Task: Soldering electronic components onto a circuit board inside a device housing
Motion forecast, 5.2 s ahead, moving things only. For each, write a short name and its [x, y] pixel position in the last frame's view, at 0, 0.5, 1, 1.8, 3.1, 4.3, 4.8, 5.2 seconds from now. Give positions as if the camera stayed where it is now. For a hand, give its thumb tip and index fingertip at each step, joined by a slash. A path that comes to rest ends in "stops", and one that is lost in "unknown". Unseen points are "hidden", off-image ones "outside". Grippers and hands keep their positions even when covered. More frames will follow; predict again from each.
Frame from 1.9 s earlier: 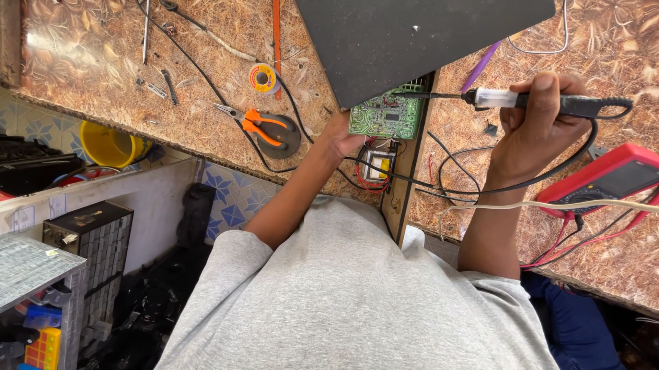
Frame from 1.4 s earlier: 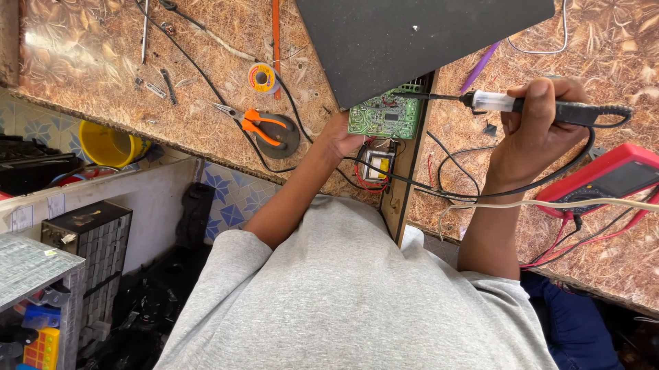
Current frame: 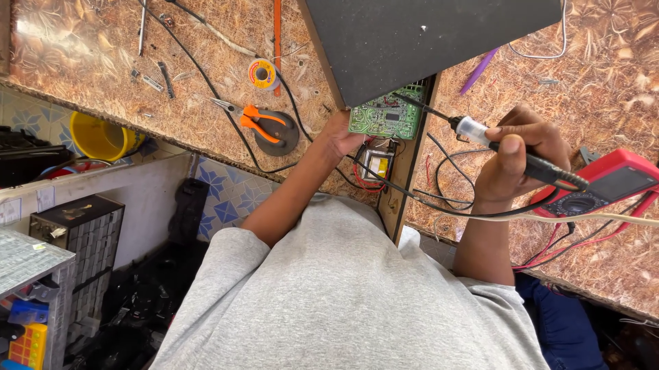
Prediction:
soldering iron with black handle and white collar: [481, 134] [472, 143] [470, 146] [469, 144] [469, 140] [474, 138] [469, 137] [450, 153]
right hand: [515, 136]/[501, 140] [497, 152]/[492, 154] [496, 154]/[489, 157] [497, 155]/[490, 156] [500, 148]/[490, 150] [511, 142]/[496, 145] [503, 143]/[489, 144] [469, 165]/[466, 167]

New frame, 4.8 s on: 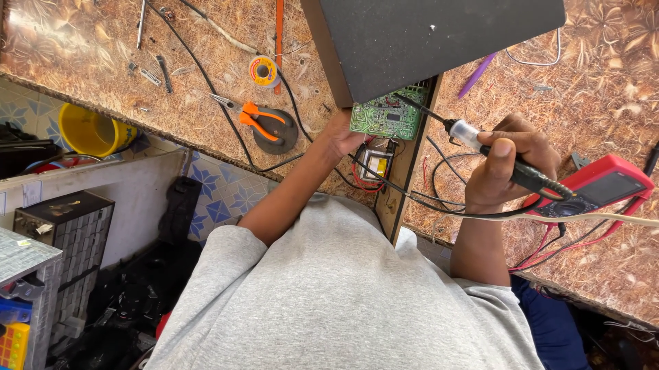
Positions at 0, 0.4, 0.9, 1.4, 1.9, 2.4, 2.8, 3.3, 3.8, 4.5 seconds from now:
soldering iron with black handle and white collar: [473, 137] [453, 153] [452, 149] [465, 143] [479, 139] [476, 138] [479, 139] [475, 139] [470, 139] [466, 142]
right hand: [508, 142]/[492, 144] [472, 164]/[468, 167] [467, 162]/[463, 160] [495, 144]/[489, 157] [519, 138]/[505, 147] [515, 136]/[504, 146] [517, 140]/[505, 148] [510, 139]/[497, 147] [504, 142]/[492, 148] [501, 146]/[489, 151]

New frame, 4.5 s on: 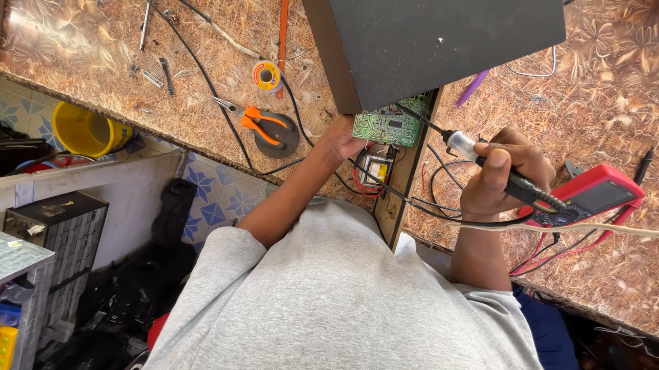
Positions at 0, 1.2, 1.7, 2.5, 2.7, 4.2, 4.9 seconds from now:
soldering iron with black handle and white collar: [468, 149] [473, 150] [470, 149] [471, 149] [473, 145] [478, 142] [484, 143]
right hand: [503, 153]/[490, 158] [507, 155]/[491, 156] [506, 152]/[492, 156] [508, 150]/[494, 156] [512, 144]/[498, 153] [518, 141]/[501, 149] [526, 143]/[508, 150]

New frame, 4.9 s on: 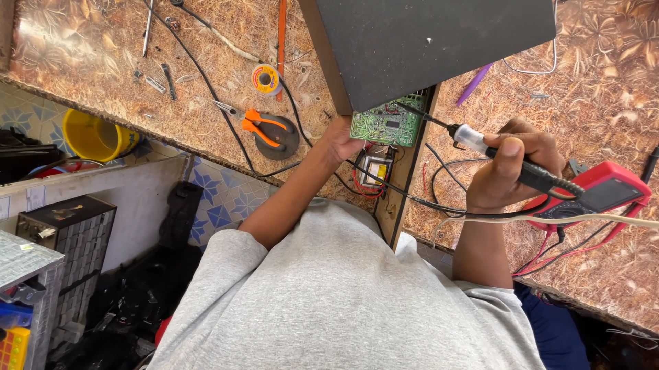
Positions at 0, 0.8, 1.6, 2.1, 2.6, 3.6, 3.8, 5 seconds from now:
right hand: [519, 140]/[503, 148] [514, 139]/[497, 147] [513, 141]/[499, 148] [511, 139]/[497, 148] [506, 137]/[491, 147] [508, 143]/[494, 148] [509, 142]/[494, 149] [514, 140]/[499, 148]

